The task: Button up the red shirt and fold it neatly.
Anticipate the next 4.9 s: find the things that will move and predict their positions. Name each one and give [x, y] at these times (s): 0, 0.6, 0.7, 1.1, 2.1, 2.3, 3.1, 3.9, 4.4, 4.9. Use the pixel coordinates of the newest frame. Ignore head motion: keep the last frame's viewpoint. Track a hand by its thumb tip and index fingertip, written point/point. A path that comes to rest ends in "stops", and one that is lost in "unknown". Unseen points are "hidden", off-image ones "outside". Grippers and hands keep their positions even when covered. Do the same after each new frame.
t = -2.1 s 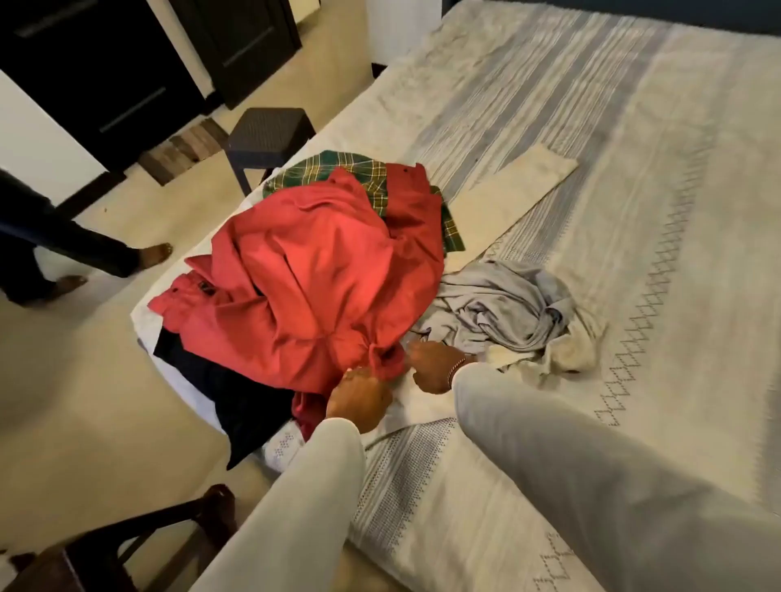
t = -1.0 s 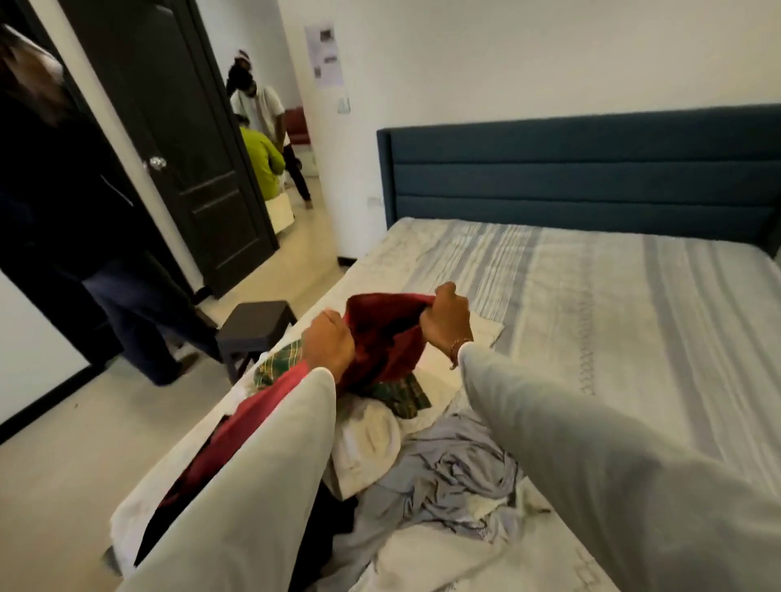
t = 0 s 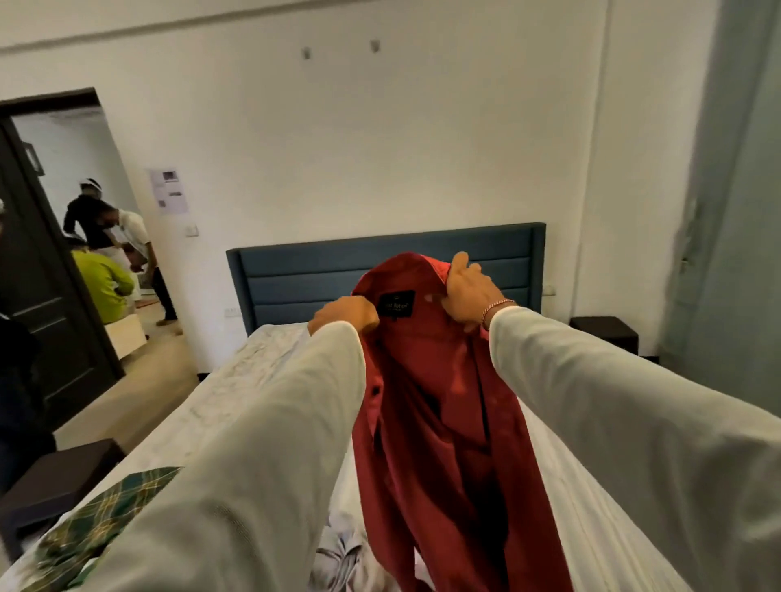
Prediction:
red button-up shirt: [442, 433] [507, 423] [506, 416] [509, 406] outside outside outside outside outside outside
left hand: [359, 316]/[360, 323] [434, 270]/[454, 280] [439, 259]/[459, 273] [473, 264]/[464, 268] [508, 357]/[449, 376] [509, 371]/[433, 391] [474, 561]/[466, 548] outside outside [372, 543]/[364, 536]
right hand: [432, 292]/[458, 276] [526, 276]/[500, 296] [535, 254]/[500, 281] [572, 222]/[517, 280] [697, 263]/[677, 357] [687, 284]/[674, 375] [545, 523]/[536, 522] outside outside outside

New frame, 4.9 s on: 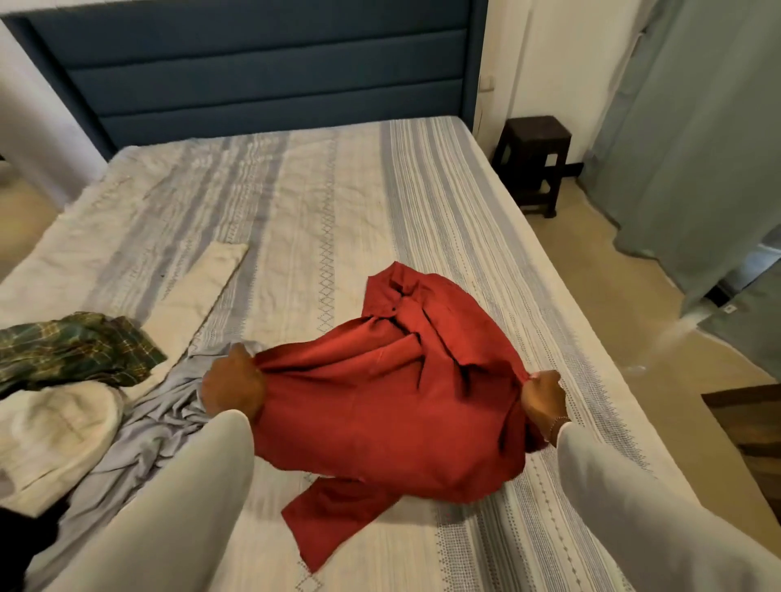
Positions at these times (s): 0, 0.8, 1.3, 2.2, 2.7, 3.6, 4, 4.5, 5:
red button-up shirt: [403, 391] [400, 397] [404, 410] stops
left hand: [248, 369]/[238, 364] [435, 496]/[432, 501] [428, 524]/[438, 518] [431, 507]/[436, 512] [433, 500]/[435, 517] [427, 515]/[429, 522] [413, 471]/[413, 476] [416, 467]/[419, 467] [423, 453]/[428, 457]
right hand: [532, 384]/[537, 386] [450, 452]/[461, 464] [453, 512]/[448, 495] [439, 511]/[442, 495] [436, 511]/[445, 501] [436, 516]/[433, 511] [417, 464]/[425, 459] [429, 457]/[430, 461] [436, 452]/[432, 454]

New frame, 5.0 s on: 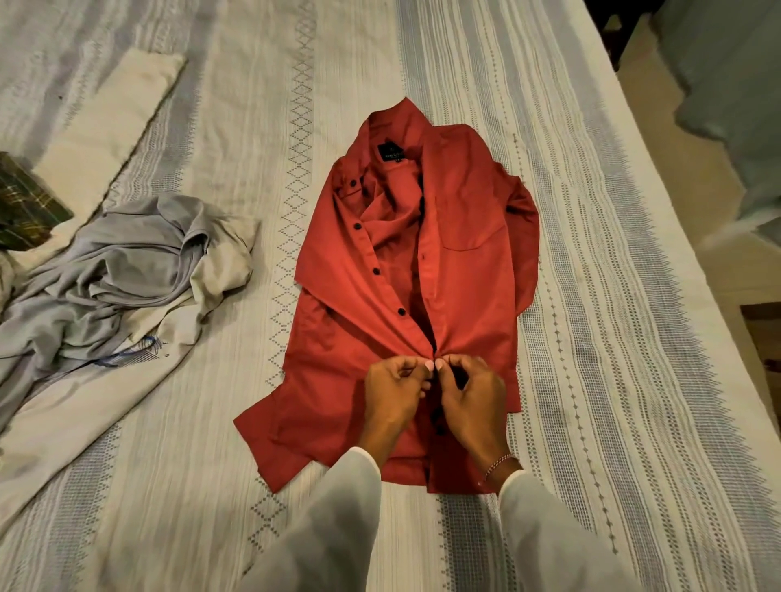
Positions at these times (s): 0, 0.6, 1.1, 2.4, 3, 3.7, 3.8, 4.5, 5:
left hand: [426, 363]/[432, 368] [423, 358]/[431, 373] [423, 357]/[431, 371] [406, 315]/[413, 317] [417, 307]/[423, 312] [418, 308]/[423, 310] [415, 309]/[424, 317] [409, 291]/[412, 285] [398, 291]/[392, 294]
right hand: [445, 363]/[439, 365] [429, 372]/[433, 371] [433, 369]/[429, 360] [427, 314]/[428, 313] [429, 312]/[427, 305] [429, 316]/[426, 308] [427, 312]/[425, 307] [431, 296]/[440, 305] [416, 289]/[418, 286]

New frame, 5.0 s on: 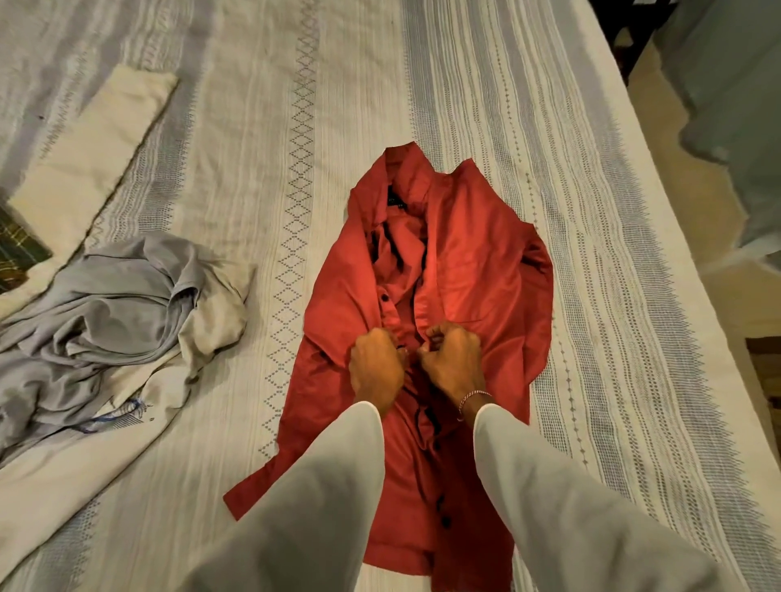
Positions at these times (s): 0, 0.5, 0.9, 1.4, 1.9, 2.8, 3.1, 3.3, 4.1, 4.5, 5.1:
red button-up shirt: [417, 364] [424, 361] [425, 365] [424, 366] [421, 365] [422, 364] [422, 365] [423, 369] [420, 382] stops
left hand: [403, 350]/[397, 352] [418, 326]/[427, 333] [422, 328]/[427, 334] [415, 329]/[423, 334] [417, 328]/[424, 335] [411, 334]/[417, 350] [414, 332]/[424, 342] [419, 358]/[423, 364] [410, 346]/[398, 348] [411, 345]/[409, 351] [421, 336]/[421, 340]
right hand: [423, 348]/[425, 344] [434, 332]/[434, 327] [437, 337]/[435, 328] [432, 335]/[429, 326] [433, 341]/[430, 330] [423, 339]/[424, 336] [431, 340]/[425, 342] [434, 358]/[429, 362] [427, 344]/[427, 341] [431, 344]/[430, 349] [436, 333]/[432, 331]

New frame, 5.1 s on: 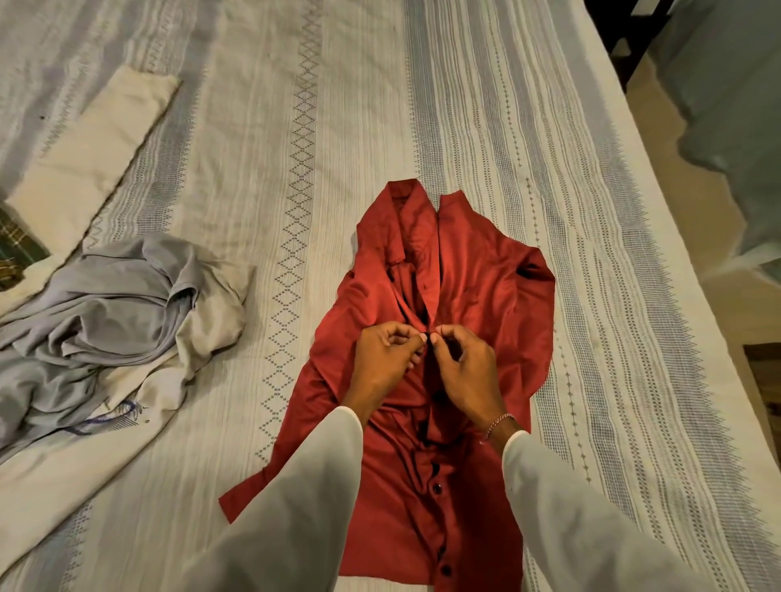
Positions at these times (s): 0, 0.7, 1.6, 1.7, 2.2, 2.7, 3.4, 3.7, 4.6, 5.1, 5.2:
red button-up shirt: [422, 388] [422, 389] [423, 388] [424, 388] [425, 387] [425, 388] [424, 395] [435, 404] [428, 399] [425, 393] [425, 391]
left hand: [420, 340]/[421, 343] [419, 337]/[421, 342] [427, 336]/[424, 339] [428, 336]/[425, 341] [421, 338]/[423, 342] [433, 329]/[428, 344] [420, 364]/[420, 368] [434, 406]/[414, 417] [394, 326]/[350, 317] [352, 259]/[359, 288] [350, 224]/[370, 247]
right hand: [435, 336]/[432, 334] [432, 338]/[425, 336] [439, 333]/[432, 336] [439, 332]/[430, 334] [435, 339]/[431, 337] [432, 341]/[435, 344] [436, 367]/[431, 372] [438, 362]/[448, 375] [428, 370]/[448, 342] [443, 317]/[441, 319] [451, 303]/[449, 314]

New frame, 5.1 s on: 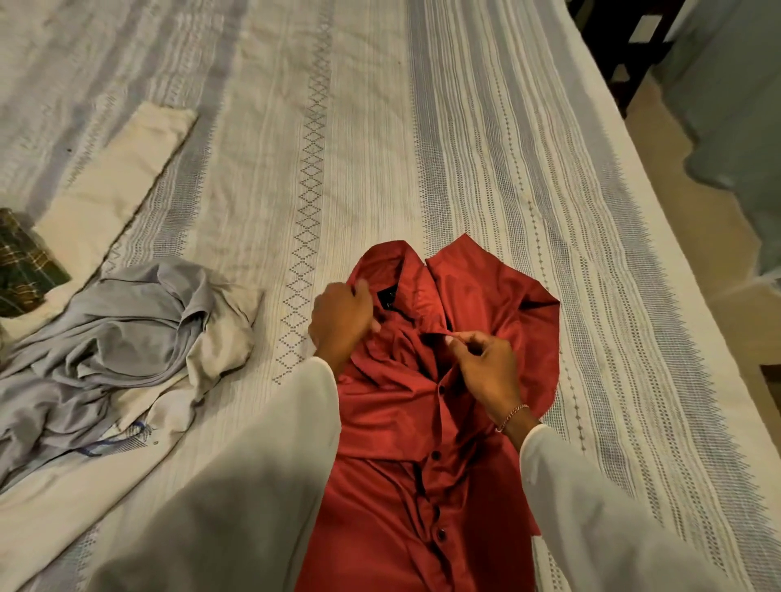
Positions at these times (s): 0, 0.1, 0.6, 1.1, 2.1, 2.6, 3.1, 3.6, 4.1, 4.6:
red button-up shirt: [430, 415] [430, 414] [430, 410] [429, 406] [426, 404] [425, 406] [425, 406] [425, 401] [423, 394] [427, 391]
left hand: [358, 282]/[364, 310] [356, 249]/[376, 270] [400, 329]/[393, 342] [394, 319]/[381, 322] [404, 327]/[407, 333] [401, 319]/[406, 333] [398, 324]/[402, 345] [395, 302]/[395, 297] [400, 318]/[396, 280] [408, 312]/[406, 303]
right hand: [448, 339]/[446, 340] [455, 325]/[453, 336] [438, 329]/[438, 331] [422, 324]/[426, 332] [424, 328]/[413, 336] [411, 334]/[413, 336] [416, 334]/[412, 335] [419, 304]/[427, 297] [423, 305]/[433, 302] [430, 306]/[436, 314]

